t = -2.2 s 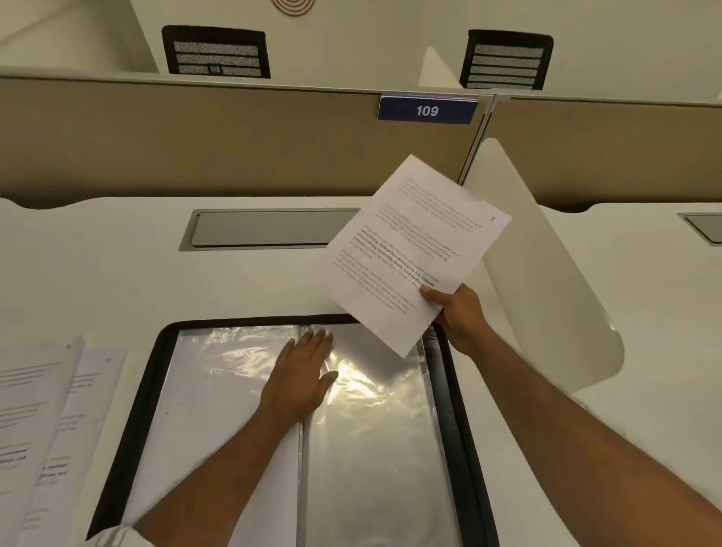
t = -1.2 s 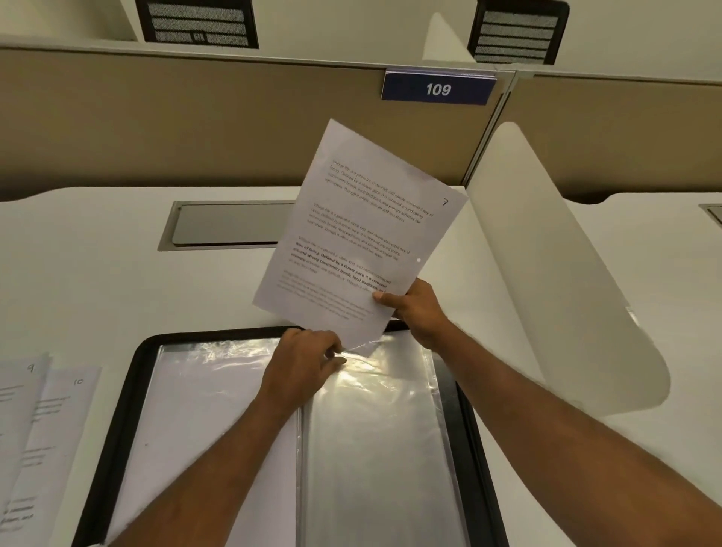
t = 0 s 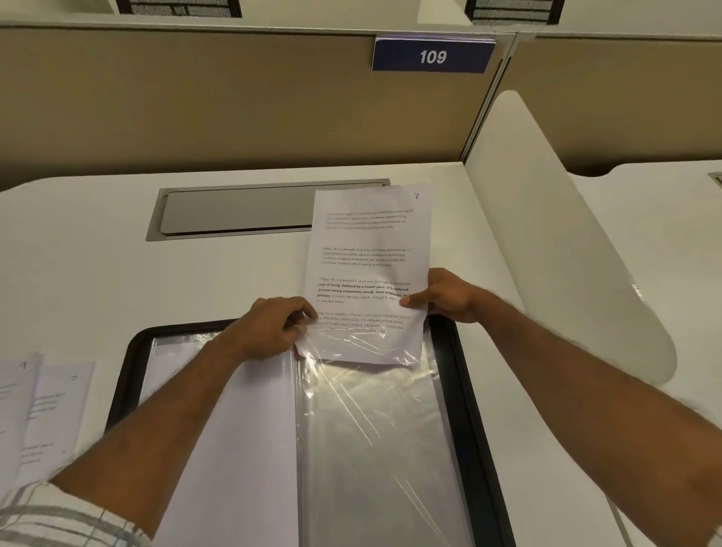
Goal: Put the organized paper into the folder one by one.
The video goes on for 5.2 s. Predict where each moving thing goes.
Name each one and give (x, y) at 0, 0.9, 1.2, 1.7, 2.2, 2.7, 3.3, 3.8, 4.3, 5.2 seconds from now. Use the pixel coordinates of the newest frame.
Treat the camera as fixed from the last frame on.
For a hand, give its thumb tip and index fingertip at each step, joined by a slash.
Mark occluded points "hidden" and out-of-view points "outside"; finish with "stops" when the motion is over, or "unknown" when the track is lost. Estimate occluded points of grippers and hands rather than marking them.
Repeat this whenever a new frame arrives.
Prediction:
printed sheet numbered 7: (367, 274) (357, 316) (361, 333) (365, 379) (370, 428) (372, 430) (370, 430) (372, 428) (373, 432) (245, 457)
clear plastic sleeve: (378, 440) (376, 437) (377, 433) (374, 431) (376, 443) (379, 447) (376, 452) (376, 453) (379, 460) (244, 492)
left hand: (300, 328)/(314, 321) (313, 321)/(315, 326) (313, 321)/(316, 325) (316, 319)/(319, 324) (314, 320)/(318, 323) (310, 324)/(314, 322) (344, 447)/(343, 411) (355, 471)/(351, 427) (371, 517)/(364, 472) (196, 536)/(193, 514)
right hand: (403, 307)/(392, 289) (395, 298)/(397, 298) (403, 306)/(404, 304) (398, 294)/(396, 286) (400, 312)/(392, 314) (403, 306)/(399, 319) (437, 393)/(436, 386) (422, 436)/(429, 434) (443, 457)/(433, 469) outside/(329, 496)

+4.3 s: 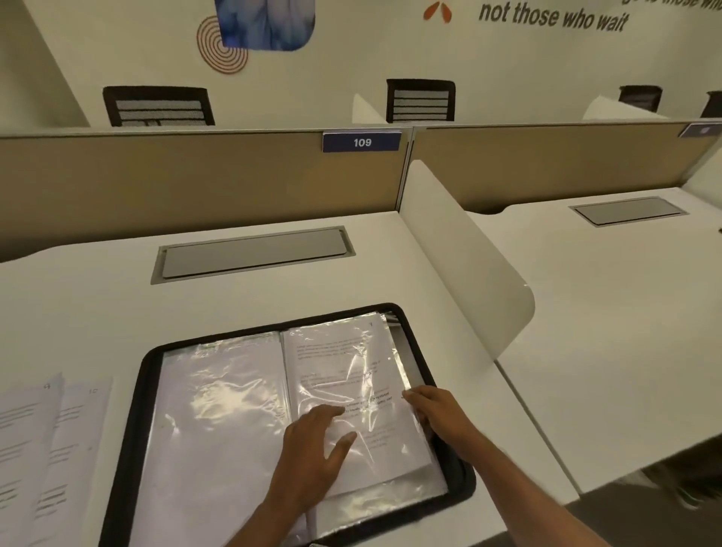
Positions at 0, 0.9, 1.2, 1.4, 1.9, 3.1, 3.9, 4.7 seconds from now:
printed sheet numbered 7: (352, 400) (251, 427) (225, 433) stops
clear plastic sleeve: (359, 415) (253, 447) (227, 454) (225, 452) stops
left hand: (356, 434)/(347, 413) (222, 470)/(216, 461) (172, 498)/(143, 475) (160, 510)/(138, 481) (148, 524)/(134, 479) outside outside outside
right hand: (404, 393)/(399, 407) (325, 457)/(323, 429) (275, 477)/(283, 429) (252, 490)/(265, 436) (231, 506)/(257, 445) outside outside outside

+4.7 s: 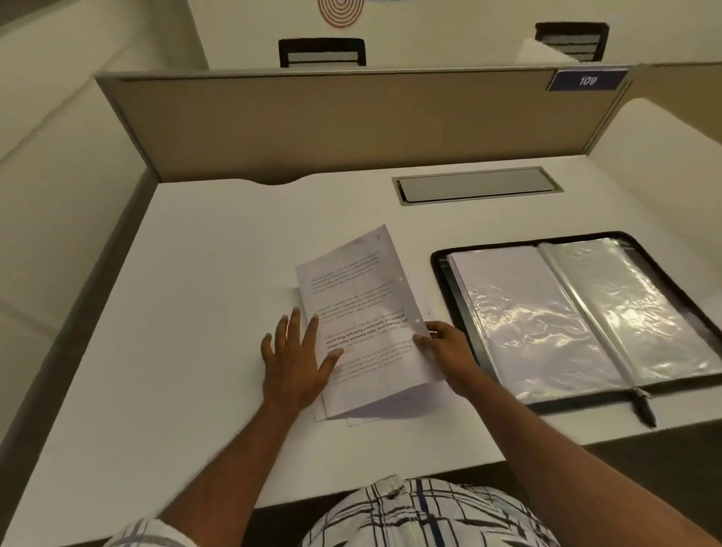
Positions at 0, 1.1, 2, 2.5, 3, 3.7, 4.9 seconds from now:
printed sheet numbered 8: (361, 321) (576, 313) (603, 285) (624, 274) (628, 196) (604, 164) (578, 206)
left hand: (338, 348)/(314, 316) (550, 326)/(536, 296) (580, 292)/(576, 276) (603, 273)/(602, 270) (579, 270)/(558, 251) (574, 264)/(574, 260) (580, 250)/(571, 247)
right hand: (416, 336)/(414, 329) (636, 337)/(628, 331) (656, 292)/(644, 289) (662, 275)/(642, 270) (654, 212)/(643, 204) (603, 189)/(605, 179) (605, 219)/(588, 212)

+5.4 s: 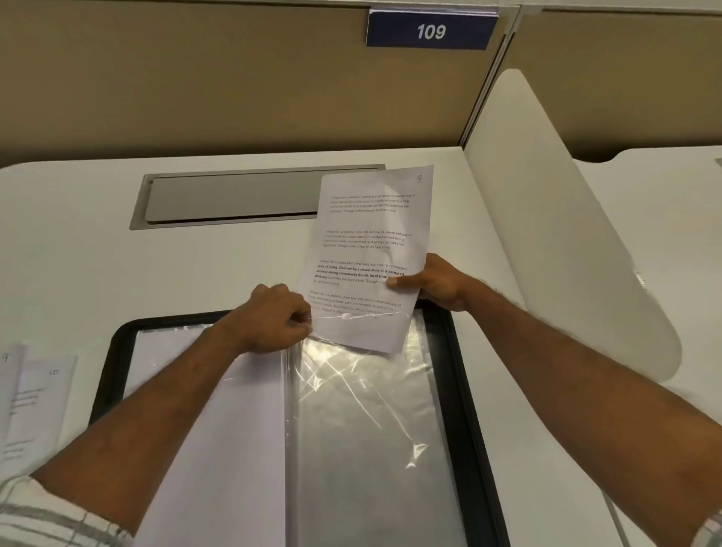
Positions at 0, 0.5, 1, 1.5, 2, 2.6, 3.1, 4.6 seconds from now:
printed sheet numbered 8: (363, 259) (370, 260) (364, 263) (358, 280) (356, 301) (356, 306) (355, 328) (365, 427)
left hand: (308, 325)/(303, 331) (319, 318)/(317, 315) (305, 310)/(318, 301) (299, 310)/(314, 302) (304, 311)/(318, 300) (306, 310)/(318, 302) (322, 306)/(324, 314) (324, 304)/(322, 310)
right hand: (389, 288)/(382, 268) (390, 283)/(383, 266) (388, 289)/(376, 272) (390, 303)/(376, 286) (389, 295)/(380, 284) (396, 276)/(392, 271) (394, 285)/(388, 276) (385, 315)/(383, 319)

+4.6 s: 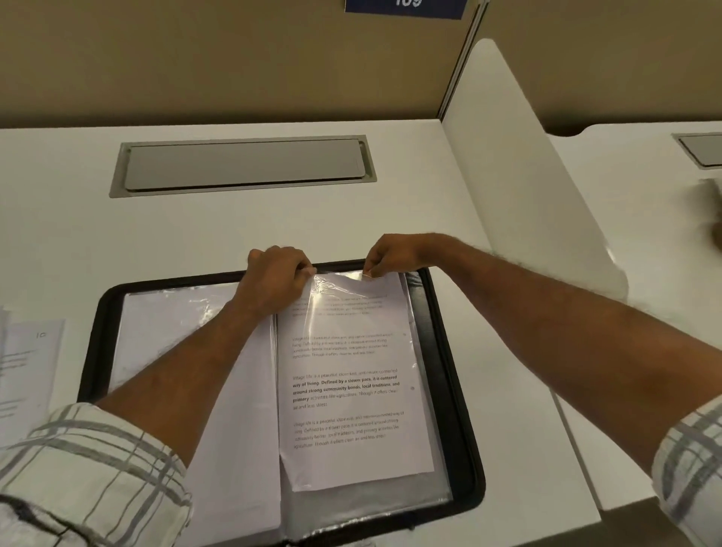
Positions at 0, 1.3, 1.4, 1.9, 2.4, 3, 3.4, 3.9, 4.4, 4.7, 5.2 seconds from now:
printed sheet numbered 8: (352, 378) (355, 383) (357, 384) (352, 395) (331, 419) (209, 410) (182, 429) (175, 422) stops
clear plastic sleeve: (358, 395) (358, 397) (359, 399) (355, 410) (332, 440) (209, 435) (182, 446) (174, 440) stops
left hand: (310, 264)/(308, 271) (325, 415)/(314, 374) (325, 435)/(315, 387) (330, 513)/(312, 411) (354, 456)/(334, 399) (159, 473)/(129, 432) (131, 501)/(110, 445) outside/(112, 447) outside outside outside
right hand: (368, 274)/(367, 279) (400, 364)/(404, 363) (397, 388)/(404, 380) (397, 403)/(395, 398) (364, 457)/(347, 414) (264, 484)/(288, 407) (187, 529)/(232, 422) (177, 509)/(231, 417) (90, 473)/(146, 387) (3, 478)/(53, 397) outside/(0, 405)

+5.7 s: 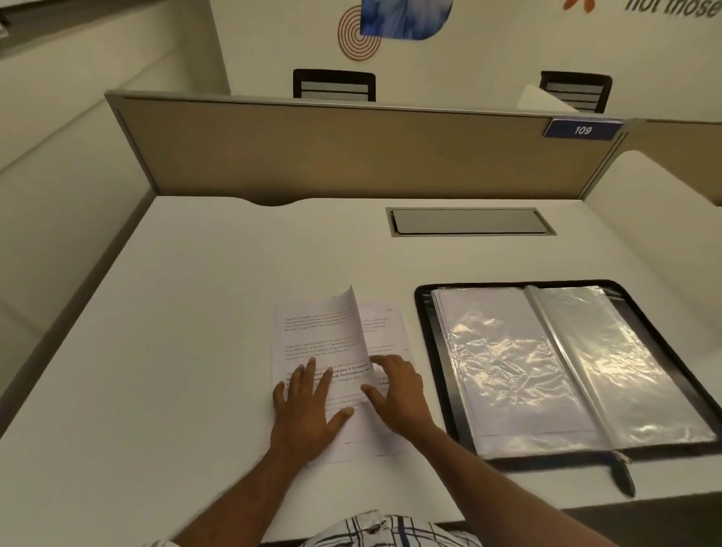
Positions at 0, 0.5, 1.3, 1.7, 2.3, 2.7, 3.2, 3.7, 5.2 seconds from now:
printed sheet numbered 9: (325, 372) (348, 357) (486, 364) (551, 367) (565, 352) (590, 340) (607, 318) (626, 237) (562, 250)
left hand: (350, 404)/(327, 388) (342, 392)/(319, 370) (446, 355)/(418, 335) (529, 370)/(522, 361) (544, 343)/(538, 338) (564, 332)/(562, 326) (555, 314)/(552, 306) (592, 318)/(553, 292) (556, 289)/(548, 284)
right hand: (359, 384)/(371, 357) (395, 372)/(395, 363) (547, 406)/(543, 396) (625, 403)/(622, 394) (634, 374)/(630, 371) (636, 336)/(616, 328) (648, 315)/(629, 304) (649, 255)/(643, 244) (592, 265)/(580, 255)

